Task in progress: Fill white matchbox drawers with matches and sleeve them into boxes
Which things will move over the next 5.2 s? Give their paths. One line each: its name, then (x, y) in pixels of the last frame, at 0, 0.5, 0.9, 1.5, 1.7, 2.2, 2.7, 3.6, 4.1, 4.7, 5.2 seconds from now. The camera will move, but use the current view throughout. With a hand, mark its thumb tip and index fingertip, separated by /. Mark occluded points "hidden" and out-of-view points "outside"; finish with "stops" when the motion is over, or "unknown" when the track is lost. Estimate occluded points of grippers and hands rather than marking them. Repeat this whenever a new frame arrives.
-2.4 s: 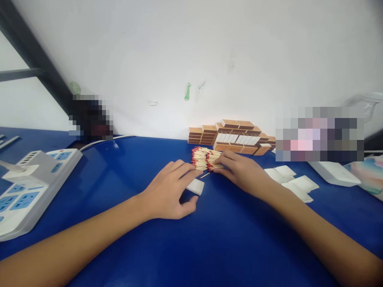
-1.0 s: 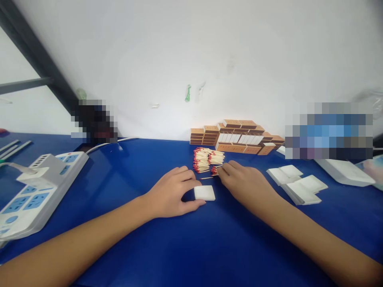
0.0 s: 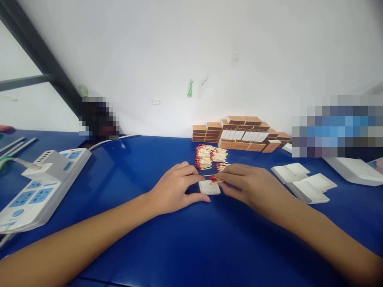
bunch of red-tipped matches: (217, 179) (208, 188) (208, 188) (208, 189) (209, 189) (208, 192) (209, 192) (210, 190) (210, 191) (209, 191) hidden
single matchstick: (209, 175) (209, 175) (209, 175) (209, 175) (209, 175) (212, 177) (225, 181) hidden hidden hidden hidden
few red-tipped matches: hidden hidden hidden hidden hidden hidden (224, 171) (223, 173) (223, 174) (217, 182) (211, 189)
right hand: (220, 182)/(217, 183) (218, 188)/(213, 188) (221, 188)/(211, 190) (219, 189)/(215, 193) (218, 189)/(214, 190) (214, 175)/(218, 179) (228, 179)/(234, 181) (227, 173)/(231, 177) (227, 174)/(231, 178) (222, 181)/(225, 186) (221, 187)/(217, 187)

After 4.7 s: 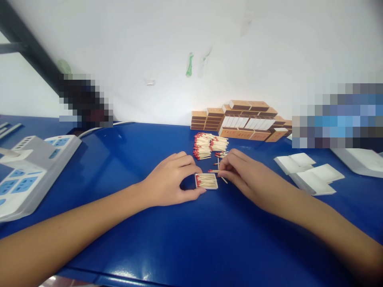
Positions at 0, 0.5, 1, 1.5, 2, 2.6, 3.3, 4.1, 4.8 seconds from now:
few red-tipped matches: (215, 171) (208, 179) (205, 181) (205, 180) (206, 180) hidden hidden hidden hidden
small bunch of red-tipped matches: hidden hidden hidden hidden hidden (223, 157) (223, 157) (223, 158) (213, 170)
right hand: (221, 170)/(224, 176) (220, 177)/(215, 177) (216, 183)/(208, 185) (216, 182)/(208, 184) (218, 179)/(211, 182) (228, 176)/(233, 181) (227, 172)/(227, 173) (226, 160)/(218, 156) (220, 170)/(222, 174)

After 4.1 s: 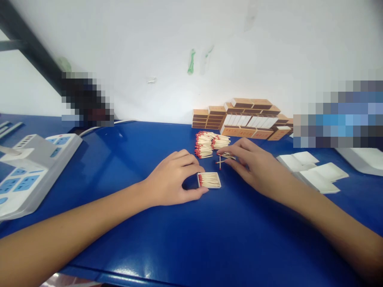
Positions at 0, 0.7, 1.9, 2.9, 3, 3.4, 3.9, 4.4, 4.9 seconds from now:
small bunch of red-tipped matches: (225, 157) (215, 169) (225, 157) (207, 176) (207, 176) (206, 177) stops
right hand: (228, 158)/(220, 154) (222, 168)/(224, 173) (232, 154)/(237, 158) (215, 176)/(216, 179) (215, 175)/(214, 177) (216, 181)/(216, 183) (208, 178)/(209, 181) (214, 177)/(214, 179) (216, 174)/(220, 178)

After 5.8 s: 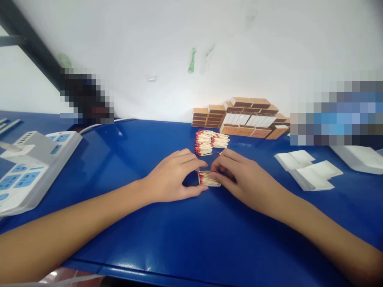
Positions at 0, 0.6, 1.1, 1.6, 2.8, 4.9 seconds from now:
left hand: (208, 187)/(209, 168) (209, 187)/(216, 160) (209, 188)/(207, 172) (209, 185)/(204, 172) (211, 194)/(209, 177) (210, 197)/(207, 179)
right hand: (213, 173)/(215, 175) (208, 174)/(211, 178) (224, 163)/(223, 167) (235, 152)/(234, 156) (331, 118)/(339, 116) unknown

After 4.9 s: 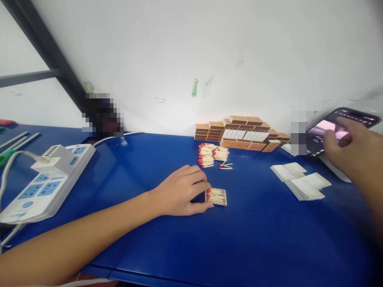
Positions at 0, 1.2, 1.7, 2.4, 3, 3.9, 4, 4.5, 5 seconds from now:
white matchbox drawer: (216, 196) (210, 172) (211, 176) (211, 174) (212, 171) (214, 195) (215, 198) hidden hidden
brown matchbox sleeve: (272, 146) (256, 155) (231, 178) (228, 174) (231, 171) (217, 194) (218, 197) (225, 169) (199, 124)
left hand: (215, 206)/(211, 189) (210, 181)/(206, 167) (210, 184)/(208, 172) (210, 183)/(208, 167) (210, 182)/(209, 164) (217, 219)/(220, 173) (220, 224)/(221, 172) (222, 181)/(222, 158) (198, 128)/(196, 119)

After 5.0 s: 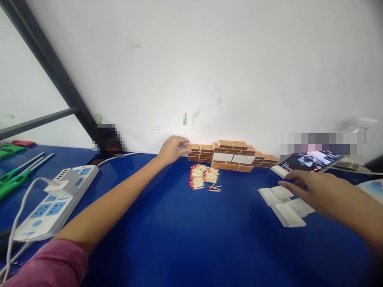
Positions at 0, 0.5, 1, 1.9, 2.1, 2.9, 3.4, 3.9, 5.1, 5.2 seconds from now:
white matchbox drawer: (288, 214) (287, 212) (201, 215) (199, 207) stops
few loose matches: (215, 188) (215, 188) (215, 188) (207, 201) (202, 209) stops
pinch of red-tipped matches: hidden hidden hidden hidden hidden hidden hidden (212, 179) (214, 184) (208, 190)
left hand: (191, 151)/(190, 143) (194, 194)/(194, 189) (204, 228)/(202, 200) (200, 215)/(200, 202) stops
right hand: (285, 181)/(289, 184) (279, 208)/(302, 215) (208, 217)/(212, 213) (211, 199)/(214, 201) (205, 207)/(208, 207) (217, 189)/(216, 188) (207, 195)/(210, 198) (213, 183)/(217, 184) (215, 186)/(218, 188) (212, 192)/(214, 194)

